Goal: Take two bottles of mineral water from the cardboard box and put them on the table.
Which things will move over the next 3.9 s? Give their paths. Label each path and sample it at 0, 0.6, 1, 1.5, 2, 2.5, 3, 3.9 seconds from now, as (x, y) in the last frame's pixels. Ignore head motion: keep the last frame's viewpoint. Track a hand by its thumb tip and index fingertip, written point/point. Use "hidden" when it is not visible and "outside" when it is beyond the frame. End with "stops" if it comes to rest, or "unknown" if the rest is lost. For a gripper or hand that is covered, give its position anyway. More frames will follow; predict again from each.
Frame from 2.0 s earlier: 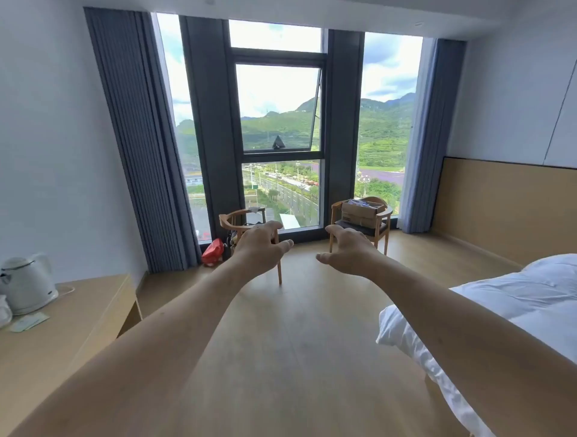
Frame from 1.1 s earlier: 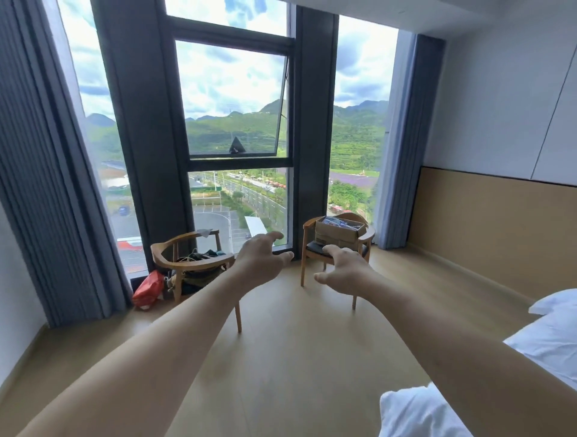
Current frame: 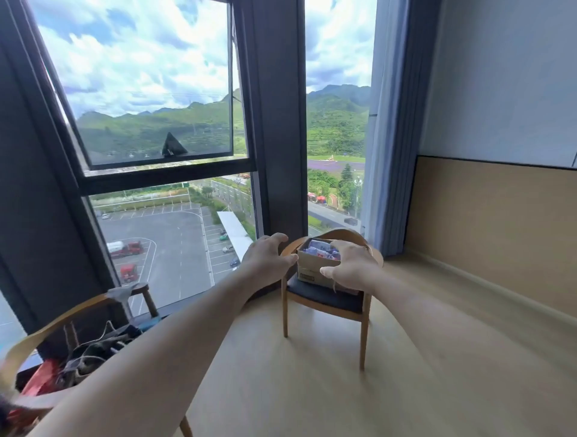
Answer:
left hand: (296, 253)/(287, 236) (306, 221)/(303, 213) (313, 210)/(312, 204) (322, 220)/(320, 217) (323, 238)/(320, 237) (322, 256)/(325, 255) (317, 256)/(321, 256) (314, 250)/(321, 256)
right hand: (318, 268)/(328, 245) (318, 228)/(325, 218) (325, 217)/(332, 211) (332, 228)/(338, 224) (332, 247)/(338, 249) (333, 253)/(338, 256) (341, 255)/(344, 251) (339, 255)/(337, 254)

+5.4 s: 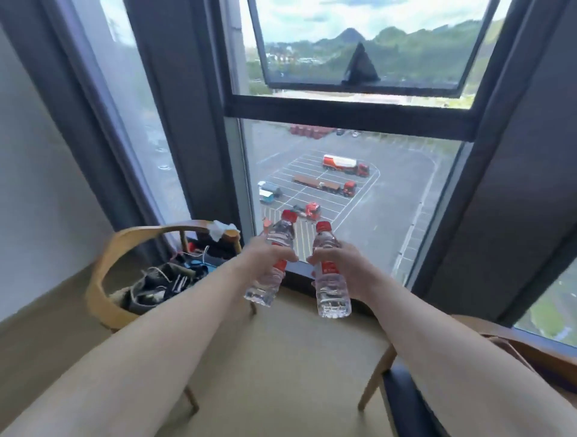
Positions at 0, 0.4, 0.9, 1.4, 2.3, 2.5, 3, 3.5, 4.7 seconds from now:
red-capped water bottle: (272, 259) outside outside hidden hidden hidden hidden hidden outside
red-capped water bottle: (330, 270) (95, 315) outside outside hidden hidden hidden hidden outside
left hand: (300, 258)/(286, 249) (47, 319)/(40, 311) outside outside unknown
right hand: (308, 267)/(313, 254) (61, 317)/(87, 295) outside outside unknown

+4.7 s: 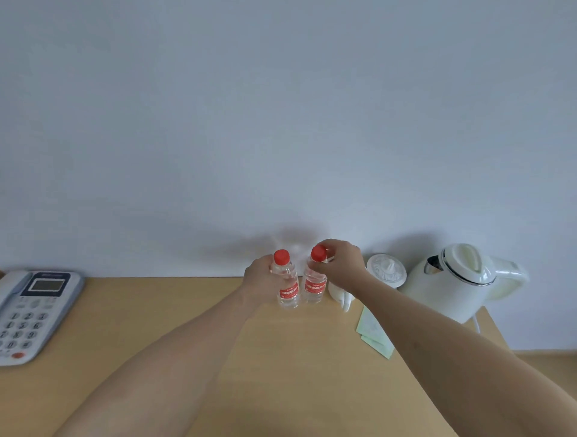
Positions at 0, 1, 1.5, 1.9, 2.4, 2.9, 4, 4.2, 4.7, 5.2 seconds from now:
red-capped water bottle: (286, 281) (293, 267) (290, 270) (290, 270) (290, 270) hidden hidden hidden hidden hidden
left hand: (296, 278)/(288, 263) (301, 266)/(288, 247) (305, 251)/(297, 226) (401, 302)/(397, 263) outside unknown
right hand: (310, 262)/(314, 254) (313, 255)/(319, 242) (321, 256)/(339, 229) (410, 327)/(449, 290) outside unknown

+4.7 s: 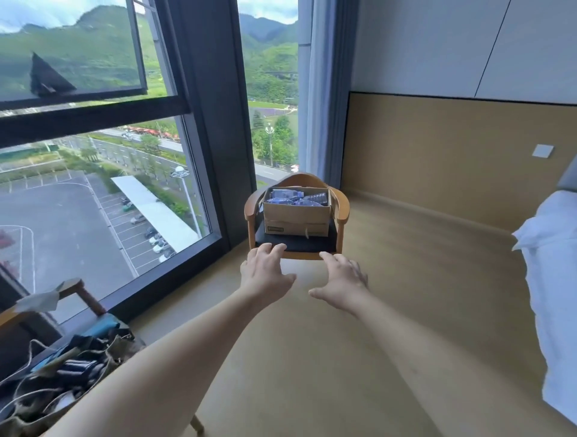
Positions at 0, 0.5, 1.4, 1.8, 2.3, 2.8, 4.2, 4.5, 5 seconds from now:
blue-capped water bottle: hidden hidden (285, 201) (285, 201) (285, 201) (286, 201) (240, 158) (202, 178) (139, 276)
blue-capped water bottle: hidden hidden (309, 211) (309, 211) (311, 216) (313, 214) (259, 168) (224, 184) (164, 256)
left hand: (294, 272)/(283, 244) (307, 209)/(297, 193) (288, 181)/(285, 173) (295, 183)/(290, 177) (295, 193)/(289, 189) (284, 200)/(288, 194) (236, 140)/(245, 154) (195, 155)/(206, 173) (107, 249)/(143, 259)
right hand: (307, 288)/(322, 251) (313, 219)/(322, 198) (299, 188)/(307, 179) (304, 192)/(309, 187) (304, 204)/(304, 204) (301, 200)/(306, 205) (251, 146)/(250, 158) (214, 162)/(212, 175) (143, 236)/(142, 260)

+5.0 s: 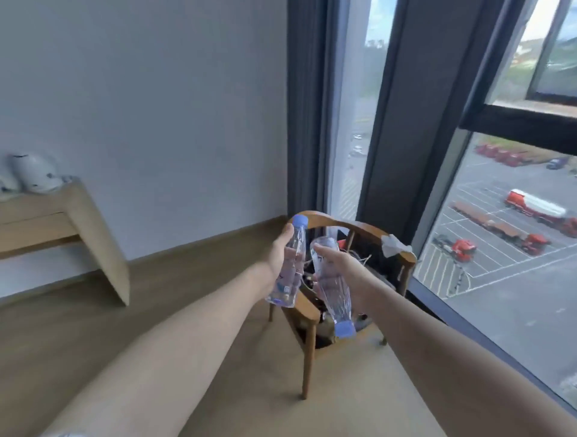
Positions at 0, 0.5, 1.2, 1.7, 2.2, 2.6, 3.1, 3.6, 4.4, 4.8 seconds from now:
blue-capped water bottle: (288, 261) (156, 234) (1, 256) outside outside outside outside outside outside outside
blue-capped water bottle: (332, 287) (199, 234) (64, 238) outside outside outside outside outside outside outside
left hand: (293, 225)/(304, 260) (147, 197)/(168, 220) outside/(10, 244) outside outside outside outside outside outside outside
right hand: (312, 247)/(310, 262) (171, 207)/(178, 222) (17, 213)/(31, 231) outside outside outside outside outside outside outside

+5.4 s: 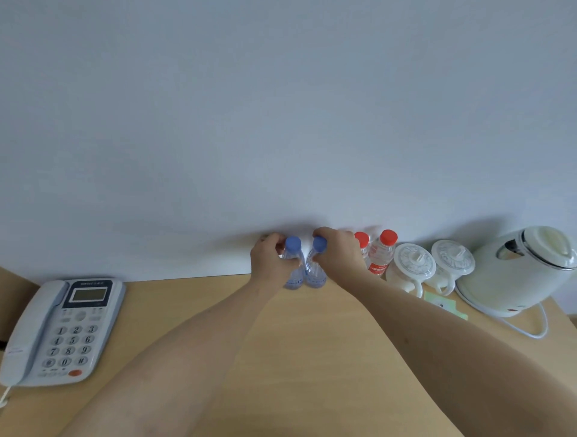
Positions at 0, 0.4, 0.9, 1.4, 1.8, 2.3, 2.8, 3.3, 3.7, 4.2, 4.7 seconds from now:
blue-capped water bottle: (316, 264) (318, 263) (321, 251) (321, 251) hidden hidden hidden hidden hidden hidden hidden
left hand: (294, 262)/(287, 248) (299, 253)/(292, 229) (413, 280)/(412, 243) outside unknown
right hand: (326, 254)/(316, 239) (325, 251)/(318, 227) (421, 306)/(435, 279) outside unknown

